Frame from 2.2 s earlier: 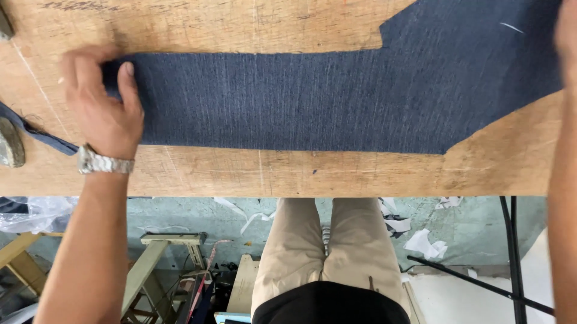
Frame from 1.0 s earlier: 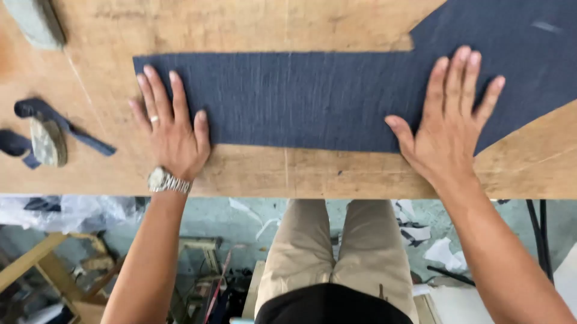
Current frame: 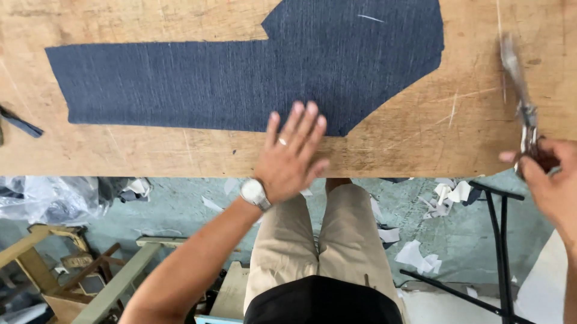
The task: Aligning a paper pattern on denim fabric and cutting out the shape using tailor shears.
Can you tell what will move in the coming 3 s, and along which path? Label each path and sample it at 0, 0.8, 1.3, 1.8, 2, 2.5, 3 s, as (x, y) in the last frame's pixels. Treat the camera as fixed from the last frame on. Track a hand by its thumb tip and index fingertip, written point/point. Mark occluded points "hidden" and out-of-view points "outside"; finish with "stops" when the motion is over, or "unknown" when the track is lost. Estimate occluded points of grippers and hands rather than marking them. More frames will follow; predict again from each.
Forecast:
metal tailor shears: (527, 112) (388, 136) (360, 135) (337, 140) (316, 136) (280, 135) (262, 132)
left hand: (332, 156)/(323, 113) (351, 118)/(365, 54) (357, 118)/(366, 53) (352, 111)/(359, 61) (297, 108)/(306, 59) (300, 111)/(303, 59) (246, 111)/(246, 63)
right hand: (511, 153)/(532, 146) (411, 147)/(427, 134) (387, 148)/(394, 132) (361, 151)/(366, 129) (338, 155)/(353, 130) (305, 141)/(315, 140) (290, 144)/(294, 136)

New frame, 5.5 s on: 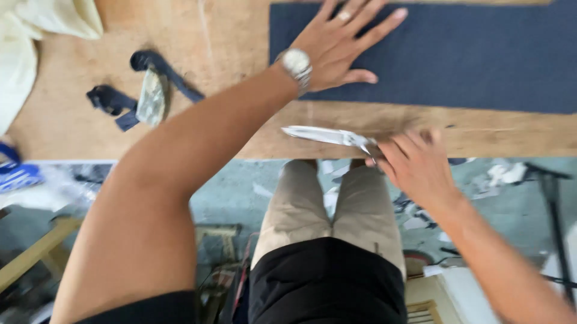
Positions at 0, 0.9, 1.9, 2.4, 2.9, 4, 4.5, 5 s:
dark blue denim piece: (478, 59) (501, 57) (437, 66) (468, 57) (485, 103) (415, 73) (395, 78) (450, 55)
metal tailor shears: (348, 139) outside outside stops
left hand: (378, 74)/(392, 12) (306, 103)/(305, 106) (278, 66)/(253, 39) (291, 143)/(289, 134) (268, 129)/(269, 125) (263, 101)/(237, 81) (545, 38)/(548, 18) outside/(552, 91)
right hand: (383, 150)/(388, 146) outside outside outside outside outside outside outside

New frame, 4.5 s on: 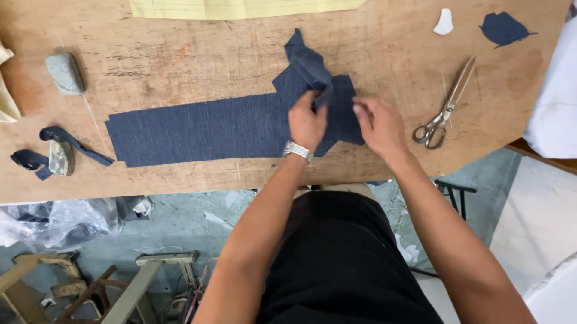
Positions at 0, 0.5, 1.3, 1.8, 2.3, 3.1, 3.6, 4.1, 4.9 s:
dark blue denim piece: (261, 124) (267, 114) (269, 125) (279, 121) (273, 126) (274, 127) (267, 125) (273, 126) (286, 122)
left hand: (325, 103)/(323, 91) (305, 111)/(287, 144) (289, 146)/(287, 140) (225, 142)/(198, 126) (174, 149)/(148, 137) (133, 141)/(112, 130) (135, 144)/(108, 131) (245, 103)/(238, 84) (296, 47)/(290, 31)
right hand: (354, 106)/(353, 98) (375, 93)/(374, 79) (369, 46)/(369, 36) (357, 103)/(365, 79) (371, 100)/(386, 76) (370, 104)/(382, 90) (372, 108)/(379, 99) (342, 86)/(344, 85) (353, 88)/(352, 89)

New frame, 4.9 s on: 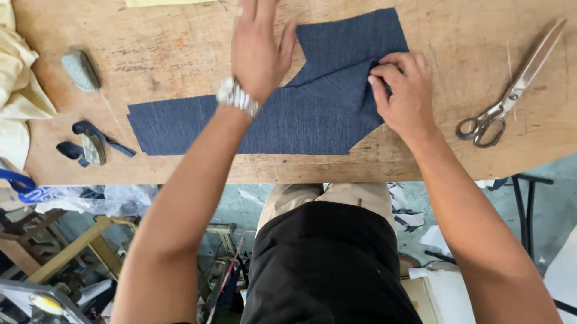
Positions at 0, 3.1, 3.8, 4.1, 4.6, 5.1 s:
dark blue denim piece: (293, 117) (291, 117) (304, 107) (309, 105) (288, 111) (296, 116)
left hand: (299, 28)/(291, 8) (145, 130)/(124, 119) (146, 113)/(128, 104) (162, 126)/(139, 113) (142, 140)/(124, 128) (146, 143)/(123, 132)
right hand: (373, 74)/(372, 74) (432, 59)/(453, 70) unknown

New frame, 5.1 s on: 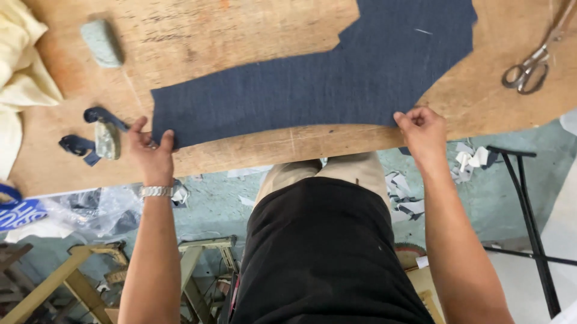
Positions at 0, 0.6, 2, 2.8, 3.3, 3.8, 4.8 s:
dark blue denim piece: (329, 86) (344, 91) (350, 85) (350, 89) (356, 88) (366, 84) (344, 79)
left hand: (162, 131)/(137, 119) (176, 118)/(147, 108) (185, 112)/(159, 103) (181, 112)/(157, 103) (183, 115)/(159, 105) (193, 100)/(162, 88) (447, 70)/(469, 41)
right hand: (400, 111)/(405, 116) (395, 91)/(413, 72) (460, 41)/(487, 19) (470, 37)/(501, 19) (462, 40)/(491, 17) (433, 55)/(469, 19) (466, 57)/(467, 43)

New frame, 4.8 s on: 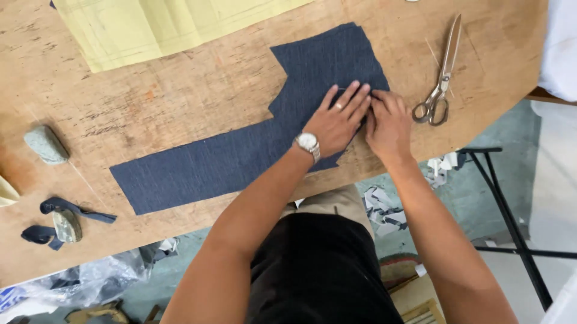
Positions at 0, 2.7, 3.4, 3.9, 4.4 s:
dark blue denim piece: (275, 140) (259, 190) stops
yellow paper pattern: (167, 25) (239, 139) (250, 121) stops
left hand: (360, 123)/(371, 97) (122, 184)/(117, 195) (123, 173)/(96, 160) (186, 191)/(158, 174) (173, 184)/(146, 167)
right hand: (371, 112)/(369, 100) (379, 140)/(384, 141) (386, 121)/(381, 118) unknown

